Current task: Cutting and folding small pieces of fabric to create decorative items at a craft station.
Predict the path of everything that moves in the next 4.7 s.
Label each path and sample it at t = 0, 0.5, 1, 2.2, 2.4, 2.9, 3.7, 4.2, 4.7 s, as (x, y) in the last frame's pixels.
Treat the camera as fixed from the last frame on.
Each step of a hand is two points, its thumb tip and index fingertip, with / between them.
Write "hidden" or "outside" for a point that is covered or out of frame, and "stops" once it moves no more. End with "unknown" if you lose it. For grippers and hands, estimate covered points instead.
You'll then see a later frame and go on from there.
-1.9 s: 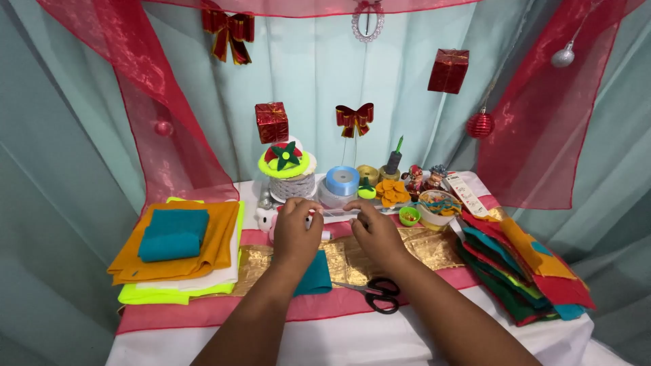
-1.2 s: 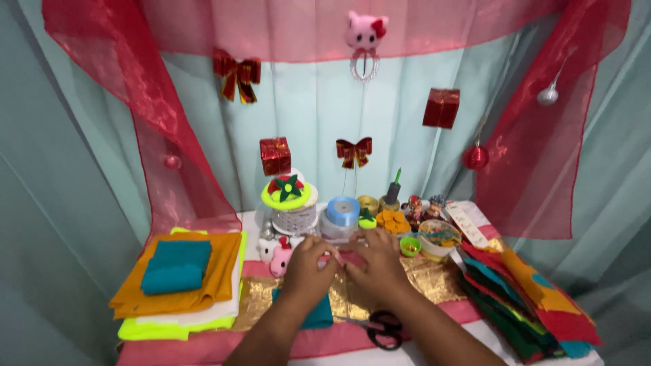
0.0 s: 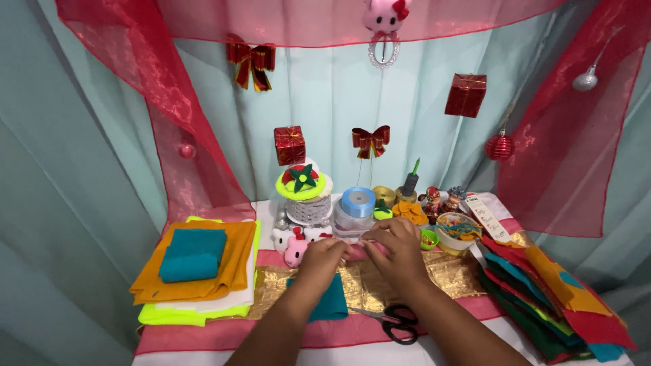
right hand: (364, 242)/(363, 239) (356, 251)/(357, 247) (352, 252)/(350, 250) (360, 240)/(356, 237) (358, 241)/(355, 236) (361, 242)/(364, 238) stops

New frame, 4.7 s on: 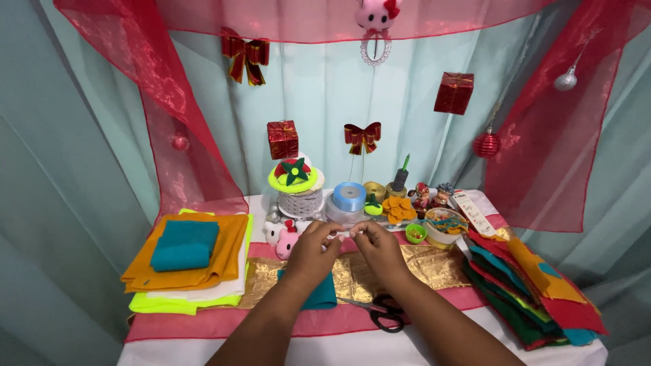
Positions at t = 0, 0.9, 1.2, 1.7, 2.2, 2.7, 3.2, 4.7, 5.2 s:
left hand: (340, 240)/(345, 229) (341, 241)/(347, 231) (342, 241)/(346, 234) (340, 242)/(345, 235) (340, 242)/(345, 236) (343, 243)/(348, 237) (342, 242)/(344, 238) (329, 234)/(331, 231) (331, 237)/(332, 237)
right hand: (353, 234)/(350, 232) (354, 234)/(352, 235) (354, 235)/(351, 235) (353, 235)/(350, 236) (356, 236)/(351, 235) (358, 236)/(353, 236) (355, 237)/(350, 236) (359, 239)/(356, 238) (368, 233)/(365, 221)

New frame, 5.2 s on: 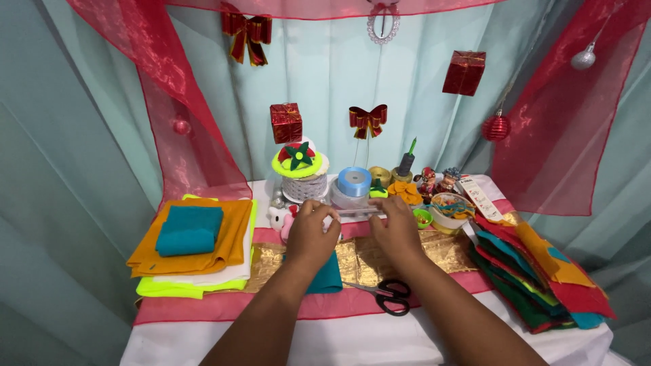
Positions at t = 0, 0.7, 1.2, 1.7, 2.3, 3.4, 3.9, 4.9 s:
left hand: (335, 223)/(336, 222) (346, 221)/(353, 226) (343, 216)/(348, 220) (345, 219)/(349, 223) (345, 219)/(346, 220) (344, 218)/(345, 219) (344, 218)/(345, 220) (341, 218)/(342, 214)
right hand: (373, 218)/(369, 206) (354, 225)/(351, 220) (349, 226)/(349, 220) (355, 222)/(353, 218) (353, 220)/(355, 214) (358, 220)/(352, 216) (352, 221)/(353, 221) (360, 217)/(360, 210)

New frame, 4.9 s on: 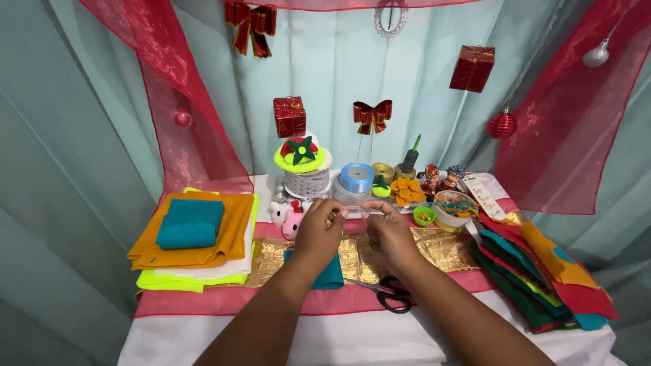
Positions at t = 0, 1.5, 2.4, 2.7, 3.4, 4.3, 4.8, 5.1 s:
thin sewing thread: (355, 212) (347, 223) (352, 214) stops
right hand: (363, 215)/(363, 208) (350, 226)/(349, 222) (356, 216)/(356, 214) (356, 216)/(361, 211) (354, 212)/(351, 208) (364, 212)/(360, 213) (361, 216)/(358, 214) (359, 217)/(355, 216)

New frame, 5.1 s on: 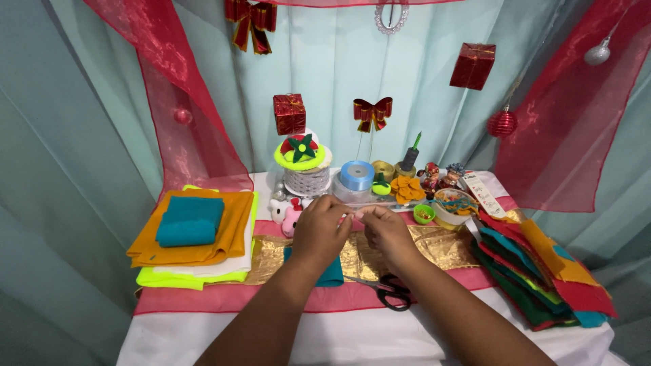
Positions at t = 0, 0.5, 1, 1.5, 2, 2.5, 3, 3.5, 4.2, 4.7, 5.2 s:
right hand: (360, 215)/(357, 215) (365, 209)/(362, 208) (365, 215)/(361, 211) (363, 216)/(359, 213) (364, 214)/(359, 211) (363, 214)/(359, 212) (363, 215)/(358, 210) (361, 214)/(357, 212) (357, 217)/(353, 214) (369, 211)/(360, 200) (374, 220)/(365, 208)

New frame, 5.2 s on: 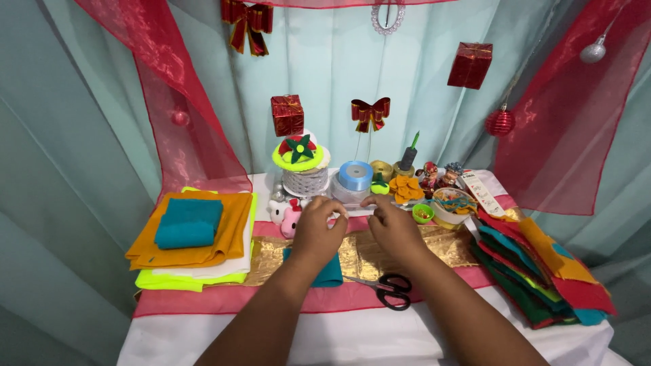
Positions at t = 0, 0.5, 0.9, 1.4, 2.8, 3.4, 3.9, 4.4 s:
black-handled scissors: (384, 288) (384, 288) (384, 288) (384, 288) (379, 283) (387, 266) (380, 261) (380, 262)
thin sewing thread: (354, 208) (348, 214) (355, 218) (347, 221) (354, 216) (356, 215) (365, 217) (364, 223)
left hand: (344, 219)/(344, 216) (332, 209)/(334, 208) (353, 208)/(360, 216) (345, 211)/(350, 211) (349, 216)/(358, 217) (353, 215)/(361, 214) (361, 221)/(362, 236) (362, 223)/(351, 242)
right hand: (372, 220)/(363, 208) (370, 231)/(357, 223) (359, 225)/(356, 218) (353, 250)/(345, 242) (385, 295)/(376, 277) (391, 279)/(380, 259) (385, 268)/(377, 258) (377, 274)/(377, 262)

